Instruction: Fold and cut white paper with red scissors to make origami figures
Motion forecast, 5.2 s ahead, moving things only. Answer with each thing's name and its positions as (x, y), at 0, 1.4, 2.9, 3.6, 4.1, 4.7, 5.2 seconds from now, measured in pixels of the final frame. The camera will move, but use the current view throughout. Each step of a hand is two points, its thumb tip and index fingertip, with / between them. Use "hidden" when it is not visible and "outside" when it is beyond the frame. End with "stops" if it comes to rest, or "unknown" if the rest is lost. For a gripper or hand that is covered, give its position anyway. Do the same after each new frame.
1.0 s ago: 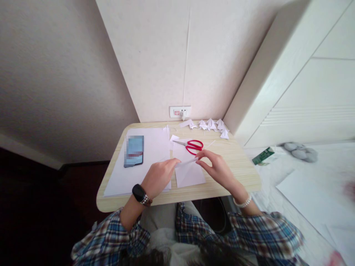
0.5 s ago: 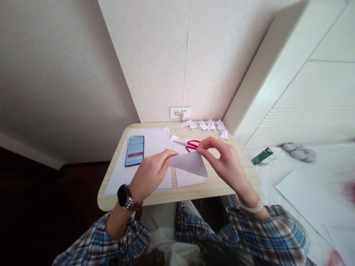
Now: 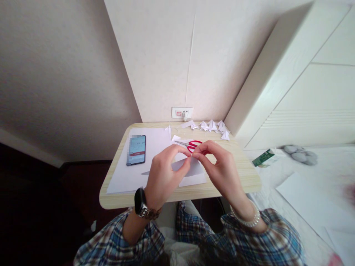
white folded paper sheet: (189, 167) (210, 155) (182, 156) (185, 159) (200, 161) (189, 153) (189, 148)
left hand: (187, 157)/(192, 156) (156, 154)/(154, 156) (172, 149)/(177, 144) (172, 151)/(176, 147) (171, 152)/(178, 151) (171, 144)/(179, 146) (174, 150)/(176, 138)
right hand: (193, 153)/(194, 157) (235, 140)/(236, 146) (194, 173)/(195, 138) (203, 171)/(196, 145) (201, 162)/(198, 160) (196, 163)/(194, 165) (214, 161)/(207, 161)

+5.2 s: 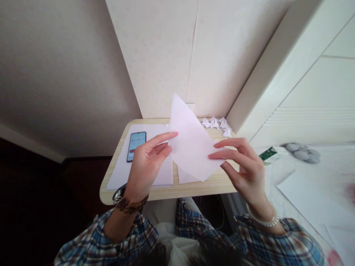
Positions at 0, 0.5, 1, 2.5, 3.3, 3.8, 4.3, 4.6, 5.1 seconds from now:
white folded paper sheet: (191, 144) (193, 132) (191, 129) (192, 177) (202, 172) (181, 149) (186, 144) (187, 156) (193, 160)
left hand: (175, 146)/(178, 134) (175, 148)/(177, 131) (173, 146)/(179, 132) (193, 160)/(196, 145) (188, 195)/(190, 151) (174, 151)/(170, 162) (185, 158)/(183, 147) (178, 162)/(181, 154) (182, 162)/(181, 151)
right hand: (217, 158)/(210, 158) (228, 151)/(222, 153) (222, 148)/(221, 153) (193, 152)/(194, 156) (210, 143)/(210, 149) (205, 149)/(203, 148) (204, 141)/(207, 145) (210, 140)/(214, 127) (211, 144)/(206, 144)

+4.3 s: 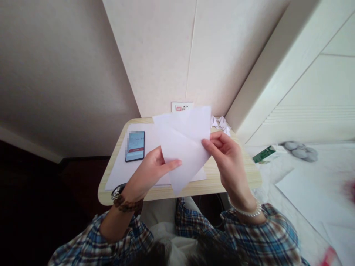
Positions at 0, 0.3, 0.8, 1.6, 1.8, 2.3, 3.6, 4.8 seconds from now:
white folded paper sheet: (184, 144) (185, 156) (192, 160) (189, 160) (197, 165) (199, 150) (198, 157) (195, 149)
left hand: (183, 158)/(182, 147) (176, 162)/(180, 154) (180, 161)/(179, 151) (175, 146)/(183, 145) (183, 147)/(187, 146) (195, 168)/(192, 149) (189, 154)/(192, 146) (182, 152)/(186, 148)
right hand: (202, 140)/(206, 145) (208, 140)/(213, 126) (210, 144)/(205, 144) (224, 154)/(210, 155) (222, 153)/(208, 157) (217, 144)/(204, 146) (231, 139)/(220, 143) (211, 143)/(214, 140)

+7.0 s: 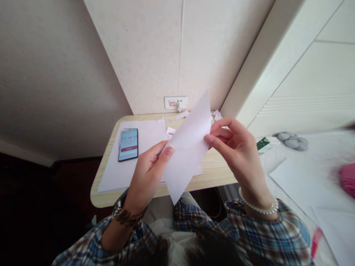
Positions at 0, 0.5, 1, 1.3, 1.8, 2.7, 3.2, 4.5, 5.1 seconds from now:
left hand: (175, 145)/(182, 146) (169, 145)/(177, 153) (165, 143)/(175, 136) (172, 145)/(176, 136) (171, 143)/(176, 136) (177, 150)/(180, 148) (184, 161)/(183, 159) (192, 168)/(192, 165) (191, 169)/(190, 165)
right hand: (204, 136)/(211, 132) (202, 135)/(211, 141) (208, 130)/(217, 136) (204, 131)/(213, 137) (203, 129)/(209, 127) (193, 146)/(199, 143) (189, 146)/(192, 147) (196, 139)/(196, 142) (192, 140)/(193, 144)

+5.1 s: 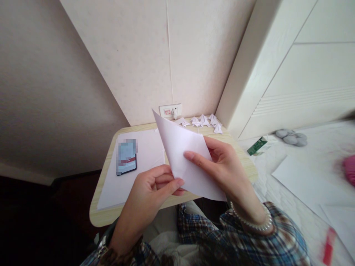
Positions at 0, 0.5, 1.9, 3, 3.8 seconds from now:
right hand: (184, 151)/(186, 154) (187, 150)/(190, 155) (189, 148)/(193, 157) (188, 147)/(200, 162) (186, 153)/(196, 168)

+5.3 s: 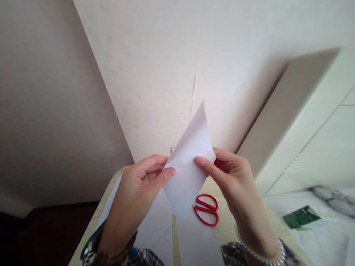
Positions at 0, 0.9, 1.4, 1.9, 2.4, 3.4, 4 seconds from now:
white folded paper sheet: (190, 163) (182, 156) (182, 159) (180, 162) (176, 161) (168, 180) (160, 180)
left hand: (180, 169)/(178, 163) (177, 165)/(174, 160) (177, 165)/(175, 160) (180, 167)/(177, 160) (179, 168)/(177, 158) (156, 154)/(155, 153) (138, 149)/(138, 149)
right hand: (195, 158)/(200, 172) (186, 158)/(186, 160) (185, 157)/(184, 160) (188, 156)/(192, 165) (184, 159)/(191, 168) (174, 172)/(187, 182) (171, 176)/(182, 185)

